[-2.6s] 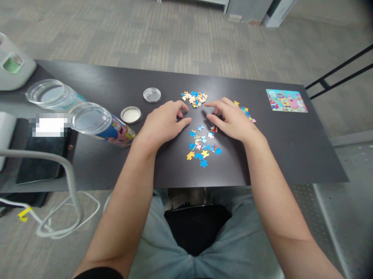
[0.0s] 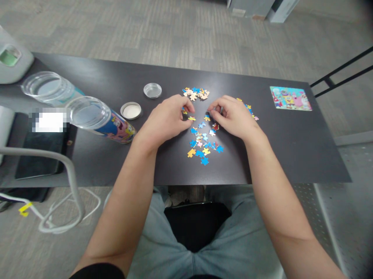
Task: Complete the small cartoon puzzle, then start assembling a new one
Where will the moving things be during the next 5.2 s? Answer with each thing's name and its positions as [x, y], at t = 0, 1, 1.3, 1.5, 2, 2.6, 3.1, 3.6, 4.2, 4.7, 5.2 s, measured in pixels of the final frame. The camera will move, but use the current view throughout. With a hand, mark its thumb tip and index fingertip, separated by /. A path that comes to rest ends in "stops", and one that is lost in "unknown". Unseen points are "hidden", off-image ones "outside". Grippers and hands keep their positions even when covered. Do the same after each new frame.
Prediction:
blue and pink puzzle piece: hidden hidden hidden hidden hidden hidden [203, 93] [206, 103] [215, 99] [210, 105] [215, 107]
left hand: [186, 120]/[193, 115] [182, 109]/[180, 98] [188, 118]/[183, 104] [189, 119]/[184, 106] [189, 117]/[184, 105] [192, 120]/[199, 119] [194, 119]/[196, 118] [201, 112]/[202, 104] [201, 108]/[199, 108] [197, 112]/[197, 104] [197, 115]/[199, 107]
right hand: [213, 113]/[208, 114] [200, 124]/[191, 119] [202, 120]/[194, 113] [203, 117]/[195, 102] [204, 115]/[198, 110] [204, 116]/[199, 98] [202, 113]/[198, 96] [202, 110]/[206, 110] [208, 105]/[216, 98] [211, 111]/[208, 105] [216, 111]/[214, 105]

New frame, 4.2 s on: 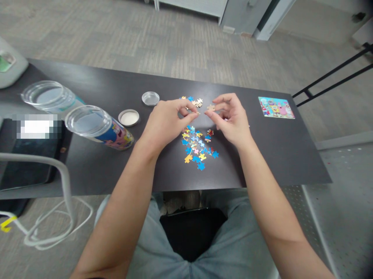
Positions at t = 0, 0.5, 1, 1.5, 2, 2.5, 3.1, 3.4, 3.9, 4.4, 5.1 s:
orange patterned puzzle piece: [198, 113] [191, 113] [192, 116] [200, 118] [203, 120] hidden hidden hidden hidden hidden hidden
left hand: [197, 116]/[196, 116] [194, 119]/[193, 112] [194, 122]/[195, 115] [199, 129]/[202, 119] [196, 126]/[197, 113] [192, 120]/[193, 113] [195, 122]/[195, 117] [195, 122]/[196, 117] [190, 121]/[190, 122] [186, 119]/[186, 118] [192, 123]/[197, 117]
right hand: [203, 113]/[211, 107] [206, 119]/[204, 113] [211, 119]/[209, 113] [195, 118]/[202, 121] [204, 119]/[207, 120] [205, 131]/[201, 120] [221, 131]/[223, 115] [218, 133]/[220, 116] [208, 108]/[204, 95] [203, 107]/[201, 108] [205, 110]/[198, 106]

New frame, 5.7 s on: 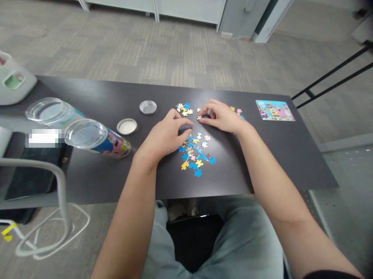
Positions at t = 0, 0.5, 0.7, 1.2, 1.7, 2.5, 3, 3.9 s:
left hand: [189, 132]/[193, 127] [187, 129]/[189, 124] [187, 129]/[188, 123] [188, 129]/[188, 124] [187, 130]/[187, 116] [184, 126]/[187, 126] [180, 128]/[184, 128] [181, 128]/[187, 116]
right hand: [198, 121]/[198, 118] [208, 112]/[201, 108] [209, 116]/[201, 111] [202, 117]/[195, 109] [194, 120]/[193, 117] [197, 124]/[195, 121] [189, 122]/[180, 113] [194, 122]/[191, 118]

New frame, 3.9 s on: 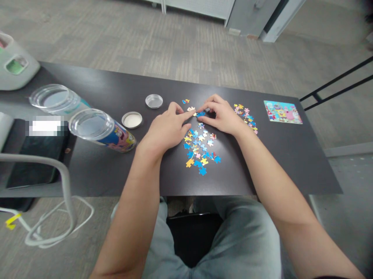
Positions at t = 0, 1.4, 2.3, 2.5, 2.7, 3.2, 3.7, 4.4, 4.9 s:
multicolored puzzle piece: hidden hidden [189, 107] [189, 108] [190, 111] [189, 118] [191, 117] [191, 122] [183, 122]
left hand: [186, 124]/[192, 113] [194, 129]/[190, 111] [193, 126]/[191, 107] [192, 125]/[191, 113] [188, 122]/[191, 110] [187, 120]/[190, 115] [187, 121]/[188, 120] [189, 124]/[190, 121] [178, 123]/[187, 126]
right hand: [199, 119]/[196, 114] [207, 114]/[209, 102] [203, 115]/[199, 113] [201, 118]/[197, 116] [203, 120]/[200, 117] [194, 119]/[192, 114] [199, 118]/[199, 118] [204, 117]/[203, 112] [200, 111]/[195, 104]

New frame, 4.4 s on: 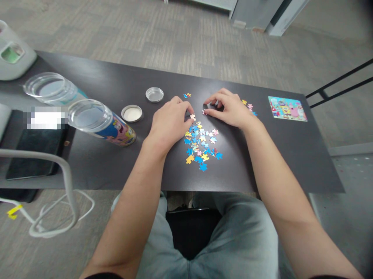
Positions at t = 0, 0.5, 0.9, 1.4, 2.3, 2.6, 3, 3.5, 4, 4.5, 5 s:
heap of mostly blue puzzle pieces: [200, 146] [200, 146] [200, 146] [200, 146] [207, 143] [205, 143] [207, 134] [194, 125] [196, 125] [194, 128] [195, 128]
multicolored puzzle piece: [192, 117] [184, 117] hidden hidden hidden hidden hidden hidden hidden hidden hidden
blue and orange puzzle piece: [187, 95] [187, 95] [189, 109] [194, 120] hidden hidden hidden hidden hidden hidden hidden
left hand: [190, 119]/[191, 116] [178, 118]/[188, 121] [184, 115]/[187, 110] [198, 124]/[201, 120] [214, 168]/[212, 126] [219, 172]/[216, 131] [224, 143]/[222, 123] [207, 124]/[201, 106] [187, 135]/[160, 113] [189, 137]/[165, 116] [188, 138]/[171, 117]
right hand: [205, 112]/[205, 107] [202, 106]/[197, 98] [195, 111]/[193, 110] [208, 107]/[206, 101] [218, 100]/[212, 97] [216, 98]/[212, 94] [228, 87]/[221, 86] [228, 81]/[218, 85] [197, 125]/[191, 92] [197, 151]/[187, 109] [192, 125]/[186, 102]

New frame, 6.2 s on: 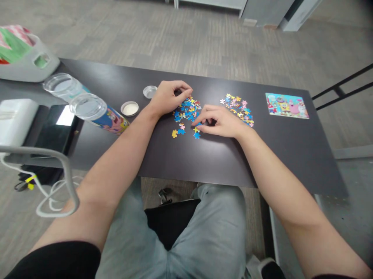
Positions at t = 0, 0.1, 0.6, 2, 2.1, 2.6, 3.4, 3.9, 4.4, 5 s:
yellow puzzle piece: [196, 130] [197, 131] [203, 129] [206, 129] [206, 130] [210, 123] stops
left hand: [190, 92]/[192, 93] [189, 89]/[188, 93] [196, 105]/[193, 97] [191, 102]/[188, 100] [189, 101]/[189, 97] [185, 95]/[190, 96] [182, 106]/[181, 100] [188, 98]/[184, 96] [195, 109]/[193, 107] [192, 118]/[193, 105]
right hand: [197, 129]/[192, 128] [198, 132]/[194, 131] [197, 137]/[202, 125] [204, 126]/[212, 121] [202, 131]/[213, 122] [207, 119]/[213, 119] [207, 117]/[211, 117] [206, 118]/[210, 117] [205, 118]/[210, 117] [206, 118]/[207, 115]

